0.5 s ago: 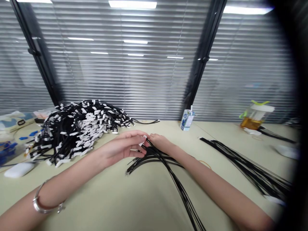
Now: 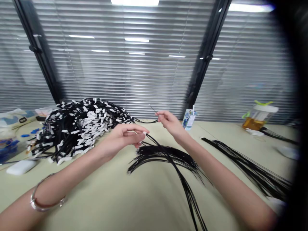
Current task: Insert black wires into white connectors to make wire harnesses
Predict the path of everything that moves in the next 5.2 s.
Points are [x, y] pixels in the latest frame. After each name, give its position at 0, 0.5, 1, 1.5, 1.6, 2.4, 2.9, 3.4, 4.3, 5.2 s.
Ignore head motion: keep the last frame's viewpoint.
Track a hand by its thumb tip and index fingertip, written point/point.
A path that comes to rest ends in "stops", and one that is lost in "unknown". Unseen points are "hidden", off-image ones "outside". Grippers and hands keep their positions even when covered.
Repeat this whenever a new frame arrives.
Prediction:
black wire harness with white connectors: [179, 175] [175, 130] [178, 138] [160, 149] [160, 150] [159, 151] [155, 151] [147, 140] [112, 170] [121, 169]
single black wire: [154, 110] [163, 148] [161, 155] [160, 155] [160, 154] [173, 152] [168, 150] [158, 140] [115, 175] [125, 160]
left hand: [146, 136]/[149, 133] [143, 142]/[145, 131] [146, 156]/[145, 144] [146, 157]/[147, 146] [146, 156]/[148, 146] [147, 152]/[149, 143] [148, 154]/[150, 145] [144, 141]/[150, 134] [116, 112]/[132, 115] [118, 113]/[130, 109]
right hand: [158, 115]/[156, 115] [181, 156]/[165, 155] [173, 151]/[175, 165] [173, 155]/[186, 178] [172, 153]/[184, 176] [177, 156]/[167, 165] [170, 152]/[163, 160] [158, 142]/[154, 144] [142, 149]/[144, 147] [145, 137]/[147, 138]

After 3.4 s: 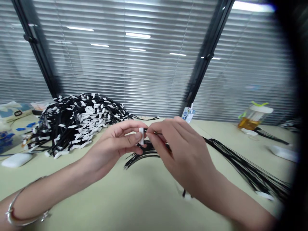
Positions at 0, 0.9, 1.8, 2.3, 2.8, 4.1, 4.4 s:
black wire harness with white connectors: [145, 136] [105, 164] [115, 163] [129, 177] [180, 174] [150, 141] [180, 149]
single black wire: [156, 133] [113, 166] [123, 152] [146, 152] hidden hidden hidden
single black wire: hidden hidden [151, 129] [161, 129] [177, 141] [173, 146] [169, 141]
left hand: [142, 134]/[149, 127] [115, 105]/[130, 108] [117, 105]/[129, 102] [135, 120]/[138, 114] [140, 136]/[147, 120] [141, 143]/[142, 129] [142, 145]/[142, 130]
right hand: [156, 136]/[152, 138] [140, 144]/[142, 143] [143, 132]/[145, 133] [154, 131]/[153, 132] [162, 138]/[160, 141] [173, 145]/[156, 143] [168, 145]/[157, 144]

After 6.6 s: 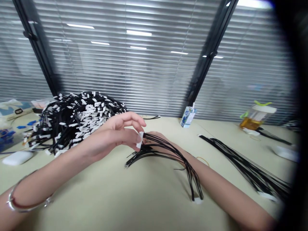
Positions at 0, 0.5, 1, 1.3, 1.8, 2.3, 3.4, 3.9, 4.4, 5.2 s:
black wire harness with white connectors: [179, 156] [178, 155] [186, 163] [199, 165] [204, 172] [167, 149] [179, 160] [193, 169] [178, 189] [156, 182]
single black wire: hidden hidden [188, 137] [187, 148] [186, 154] [184, 153] [167, 147] hidden hidden hidden
left hand: [142, 138]/[145, 127] [141, 137]/[145, 128] [143, 136]/[143, 126] [145, 144]/[145, 129] [144, 146]/[144, 129] [144, 145]/[145, 130] [147, 147]/[145, 137] [149, 148]/[150, 140] [131, 190]/[132, 184] [129, 184]/[128, 176]

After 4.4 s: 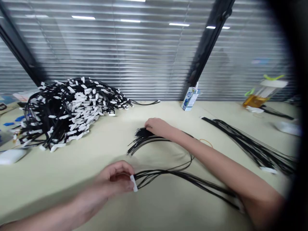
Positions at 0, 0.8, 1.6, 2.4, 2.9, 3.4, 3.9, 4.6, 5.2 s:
black wire harness with white connectors: [185, 176] [160, 170] [184, 176] [181, 175] [182, 175] [184, 175] [158, 171] [156, 173] [164, 173]
single black wire: hidden [152, 163] [142, 181] [141, 180] [140, 180] hidden hidden hidden hidden
single black wire: hidden hidden hidden hidden hidden hidden [146, 154] [148, 164] [160, 170]
left hand: [134, 181]/[134, 175] [131, 175]/[129, 167] [133, 184]/[131, 171] [135, 184]/[132, 171] [135, 185]/[135, 173] [136, 183]/[135, 171] [136, 180]/[136, 170] [134, 176]/[135, 165] [134, 177]/[135, 166]
right hand: [145, 129]/[147, 127] [140, 161]/[138, 164] [148, 179]/[146, 182] [152, 181]/[145, 181] [152, 181]/[146, 182] [149, 171]/[146, 175] [150, 155]/[147, 152] [153, 161]/[150, 160] [157, 169]/[157, 172]

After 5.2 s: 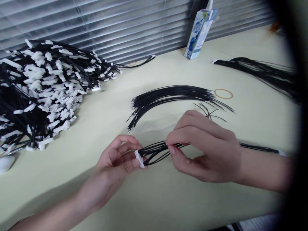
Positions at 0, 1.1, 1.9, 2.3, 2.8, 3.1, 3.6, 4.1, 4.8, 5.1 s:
black wire harness with white connectors: [180, 145] [220, 142] [214, 142] [212, 142] [212, 140] [170, 147] [173, 145] [173, 144] [152, 152] [150, 153]
single black wire: [176, 145] [153, 155] [150, 154] hidden hidden hidden hidden hidden hidden hidden
single black wire: hidden hidden hidden hidden hidden hidden [174, 104] [153, 121] [169, 145] [170, 147]
left hand: [140, 159]/[137, 146] [139, 158]/[138, 144] [143, 160]/[138, 148] [143, 163]/[138, 150] [145, 163]/[140, 149] [145, 163]/[140, 148] [146, 163]/[141, 148] [145, 161]/[141, 148] [140, 159]/[136, 144] [139, 158]/[135, 144]
right hand: [172, 144]/[172, 149] [164, 157]/[160, 157] [160, 157]/[157, 155] [160, 161]/[154, 158] [157, 138]/[150, 143] [155, 127]/[145, 114] [163, 124]/[159, 127] [161, 122]/[159, 122] [158, 148]/[161, 147] [159, 150]/[160, 149]

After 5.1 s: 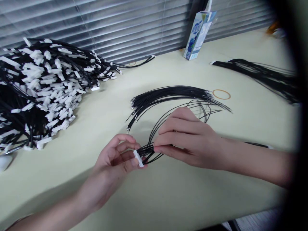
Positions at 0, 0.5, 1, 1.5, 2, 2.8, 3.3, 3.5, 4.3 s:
black wire harness with white connectors: [149, 152] [149, 153] [148, 154] [212, 141] [171, 154] [150, 152] [213, 139] [151, 153] [151, 152]
single black wire: [168, 146] [152, 151] [150, 152] [168, 153] hidden hidden hidden hidden hidden
single black wire: [165, 116] [165, 116] [165, 116] [165, 116] [153, 140] [177, 165] [168, 141] [154, 152] [154, 153]
left hand: [138, 157]/[135, 143] [138, 158]/[135, 145] [139, 159]/[135, 146] [144, 169]/[140, 150] [148, 172]/[145, 152] [137, 157]/[134, 144] stops
right hand: [158, 149]/[159, 148] [163, 148]/[158, 154] [161, 156]/[158, 157] [159, 157]/[160, 161] [159, 135]/[158, 136] [163, 148]/[156, 151] [159, 156]/[152, 148] [161, 153]/[162, 152] [161, 153]/[162, 152]

